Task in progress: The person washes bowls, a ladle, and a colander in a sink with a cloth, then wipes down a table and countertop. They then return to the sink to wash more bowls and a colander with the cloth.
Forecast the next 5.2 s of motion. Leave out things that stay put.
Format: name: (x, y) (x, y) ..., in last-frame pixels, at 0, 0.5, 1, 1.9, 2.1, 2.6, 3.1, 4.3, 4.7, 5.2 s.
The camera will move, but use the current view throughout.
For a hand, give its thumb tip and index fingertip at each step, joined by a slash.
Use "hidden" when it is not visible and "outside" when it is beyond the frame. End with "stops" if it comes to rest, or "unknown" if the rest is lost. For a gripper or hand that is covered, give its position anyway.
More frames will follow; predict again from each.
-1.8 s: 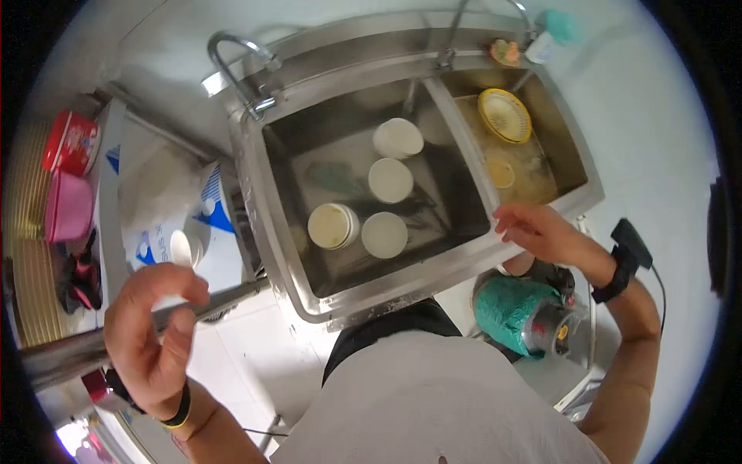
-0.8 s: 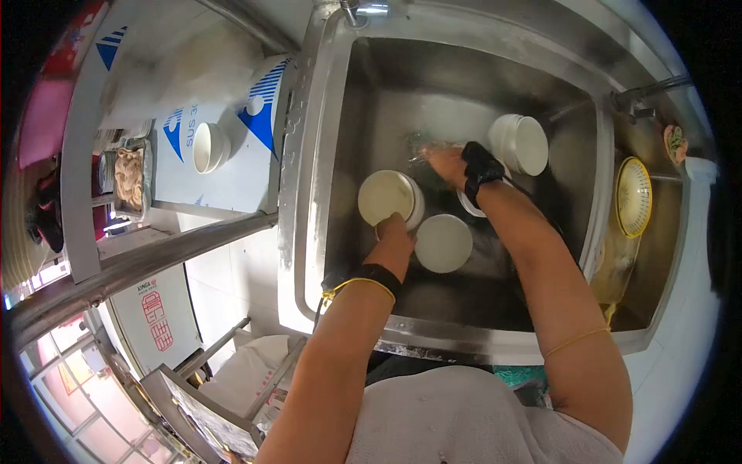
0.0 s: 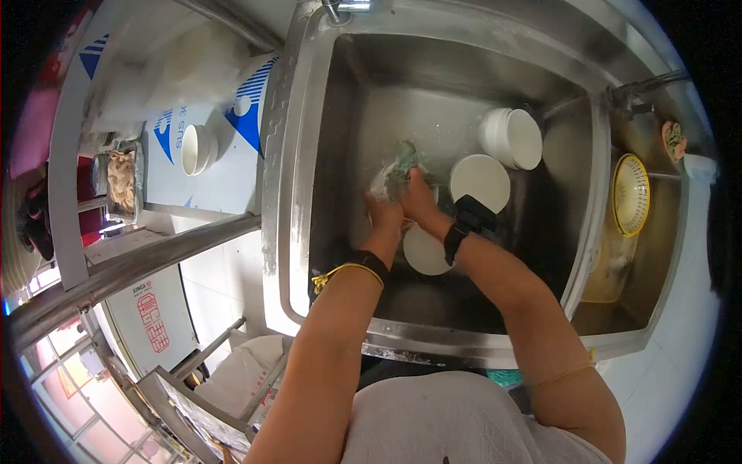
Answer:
green dishcloth: (403, 162) (399, 184) (406, 208) (399, 300) (419, 259) (461, 340) (465, 343) (423, 238) (383, 191) (397, 198)
white bowl: (392, 186) (402, 185) (405, 191) (408, 178) (425, 203) (445, 186) (450, 188) (234, 159) (222, 166) (225, 171)
white bowl: hidden hidden hidden (382, 208) (382, 208) (382, 208) (382, 208) (382, 208) (396, 191) (402, 198)
left hand: (395, 199)/(374, 186) (404, 204)/(379, 177) (394, 216)/(388, 177) (414, 213)/(425, 201) (412, 238)/(419, 239) (427, 217)/(421, 214) (410, 233)/(400, 188) (257, 159)/(254, 165) (215, 168)/(210, 161) (400, 212)/(391, 206)
right hand: (401, 187)/(406, 172) (400, 198)/(402, 173) (400, 227)/(399, 223) (426, 269)/(420, 258) (413, 223)/(418, 198) (493, 230)/(466, 215) (474, 244)/(486, 216) (437, 225)/(447, 200) (393, 200)/(396, 179) (408, 198)/(410, 191)

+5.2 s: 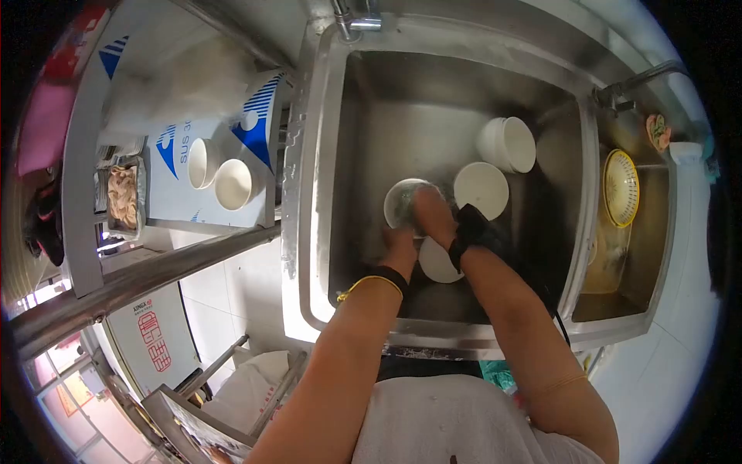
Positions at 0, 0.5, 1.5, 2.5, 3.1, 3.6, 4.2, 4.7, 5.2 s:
green dishcloth: (407, 204) (420, 203) (474, 201) (464, 277) (450, 295) (451, 299) (389, 164) (387, 198) (383, 191)
white bowl: (409, 205) (414, 206) (486, 256) (230, 325) (176, 178) (190, 164) stops
white bowl: hidden hidden (394, 186) (394, 186) (394, 186) (394, 186) (394, 186) (389, 215) (397, 215)
left hand: (407, 219)/(398, 214) (412, 215)/(390, 200) (465, 273)/(462, 278) (225, 344)/(228, 315) (173, 199)/(178, 188) (193, 189)/(199, 187) (295, 330)/(298, 324) (355, 257)/(344, 233) (364, 223)/(358, 202)
right hand: (414, 206)/(415, 199) (409, 228)/(405, 220) (505, 190)/(479, 182) (466, 290)/(474, 266) (450, 310)/(463, 292) (449, 310)/(464, 294) (392, 166)/(388, 144) (395, 192)/(388, 183) (411, 186)/(394, 169)

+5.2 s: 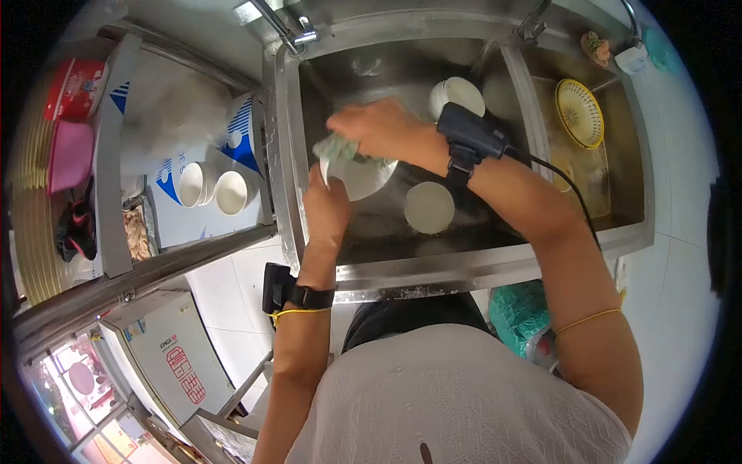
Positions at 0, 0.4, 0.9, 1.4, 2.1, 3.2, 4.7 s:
green dishcloth: (337, 147) (387, 159) (394, 182) (403, 168) (401, 190) (415, 231) (432, 151)
white bowl: (358, 169) (368, 135) (381, 137) (395, 168) (358, 156) (186, 185) (186, 185)
white bowl: (444, 147) (444, 147) (444, 147) (444, 147) (444, 147) (444, 147) (414, 146)
left hand: (334, 181)/(326, 167) (355, 166)/(352, 152) (344, 156)/(336, 137) (400, 198)/(405, 190) (363, 184)/(366, 183) (189, 200)/(192, 204) (399, 204)/(401, 200)
right hand: (357, 139)/(340, 129) (385, 153)/(384, 146) (388, 180)/(384, 163) (402, 170)/(401, 141) (399, 192)/(401, 170) (424, 242)/(424, 222) (434, 138)/(430, 118)

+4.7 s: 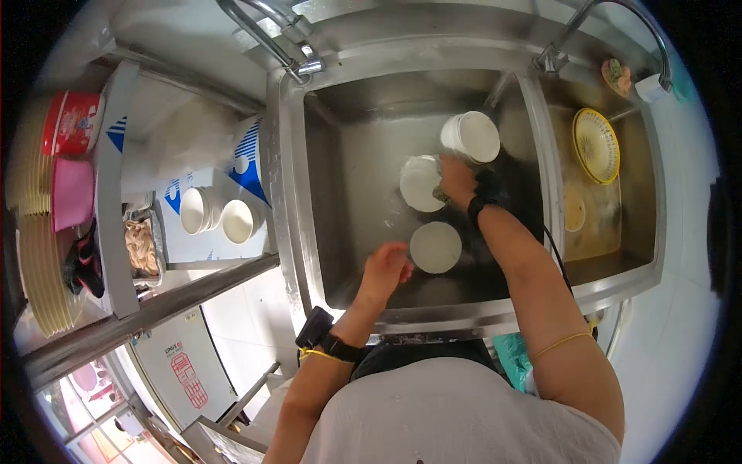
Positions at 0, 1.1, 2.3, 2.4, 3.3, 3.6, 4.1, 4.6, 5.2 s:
green dishcloth: (442, 189) (394, 195) (382, 231) (388, 217) (439, 219) (416, 258) (421, 276) (421, 265) (371, 195)
white bowl: (423, 182) (405, 211) (405, 209) (402, 232) (387, 232) (312, 299) (174, 263) (183, 208) (187, 212)
left hand: (403, 255)/(406, 249) (398, 228)/(381, 206) (401, 239)/(403, 239) (399, 246)/(399, 251) (365, 236)/(366, 226) (304, 306)/(320, 298) (172, 277)/(177, 276) (188, 222)/(192, 226) (248, 329)/(250, 323)
right hand: (445, 175)/(441, 154) (389, 200)/(399, 185) (395, 245)/(391, 226) (390, 223)/(391, 203) (445, 212)/(424, 202) (419, 253)/(426, 241) (426, 287)/(433, 277) (424, 261)/(427, 247) (378, 196)/(369, 183)

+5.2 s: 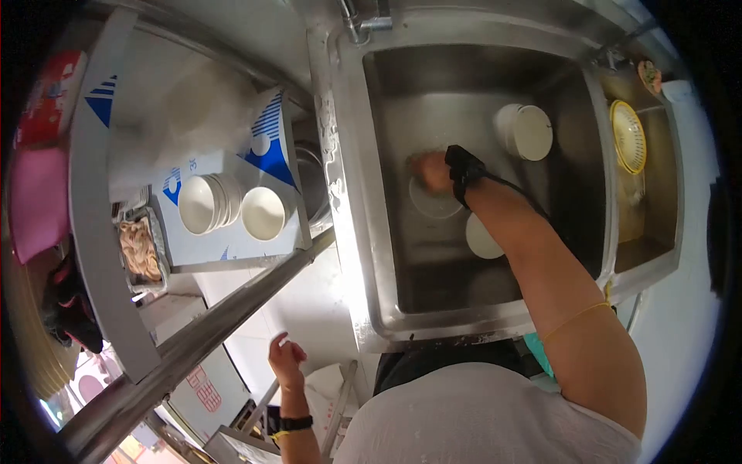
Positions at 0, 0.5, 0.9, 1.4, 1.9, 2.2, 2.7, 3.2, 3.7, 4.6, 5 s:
green dishcloth: (422, 177) (449, 194) (490, 215) (510, 207) (507, 236) (506, 250) (505, 272) (497, 283) (508, 276) (478, 213) (486, 246)
white bowl: (436, 195) (455, 217) (477, 208) (497, 196) (488, 203) (490, 225) (341, 302) (187, 267) (193, 205) (192, 212) (192, 212)
left hand: (287, 342)/(288, 335) (427, 243)/(409, 215) (446, 218)/(434, 198) (476, 206)/(465, 187) (456, 206)/(448, 189) (483, 238)/(478, 218) (313, 302)/(305, 286) (182, 282)/(185, 279) (192, 217)/(196, 222) (358, 328)/(354, 315) (469, 241)/(452, 218)
right hand: (430, 179)/(419, 164) (453, 187)/(446, 182) (488, 186)/(491, 175) (521, 179)/(526, 164) (501, 222)/(498, 204) (542, 208)/(516, 201) (501, 278)/(509, 266) (516, 286)/(520, 279) (521, 269)/(527, 263) (487, 214)/(483, 206) (500, 229)/(500, 227)

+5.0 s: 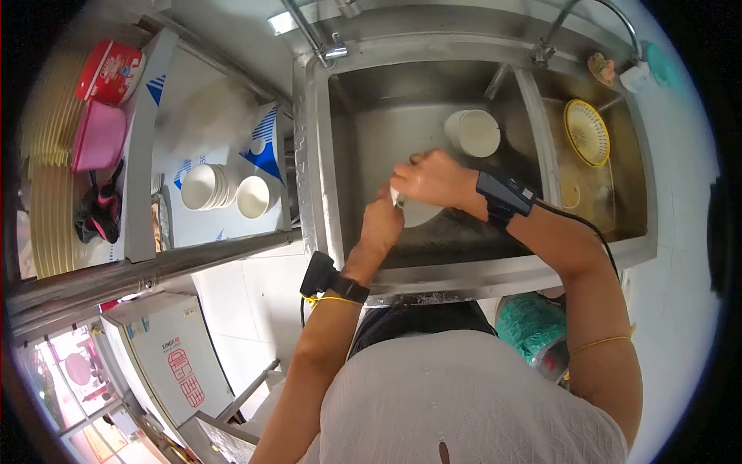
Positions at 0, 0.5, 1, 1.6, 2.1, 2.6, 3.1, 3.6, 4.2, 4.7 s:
green dishcloth: (401, 200) (428, 179) (420, 204) (417, 156) (418, 200) (449, 247) (445, 252) (457, 227) (472, 173) (440, 191)
white bowl: (415, 203) (419, 169) (418, 179) (422, 200) (390, 194) (235, 297) (207, 235) (191, 187) stops
stack of white bowls: (473, 133) (473, 133) (473, 133) (473, 133) (473, 133) (473, 133) (473, 133) (473, 133) (473, 131) (412, 154)
left hand: (401, 208)/(388, 191) (400, 193)/(400, 185) (389, 188)/(380, 171) (409, 214)/(410, 222) (395, 211)/(397, 221) (237, 303)/(242, 287) (172, 219)/(173, 219) (190, 198)/(191, 202) (232, 290)/(234, 286) (313, 272)/(313, 264)
right hand: (413, 187)/(411, 184) (430, 173)/(430, 169) (418, 201)/(413, 191) (426, 166)/(417, 150) (417, 208)/(419, 185) (457, 257)/(450, 244) (453, 261)/(449, 246) (455, 232)/(462, 226) (472, 145)/(480, 151) (431, 162)/(426, 133)

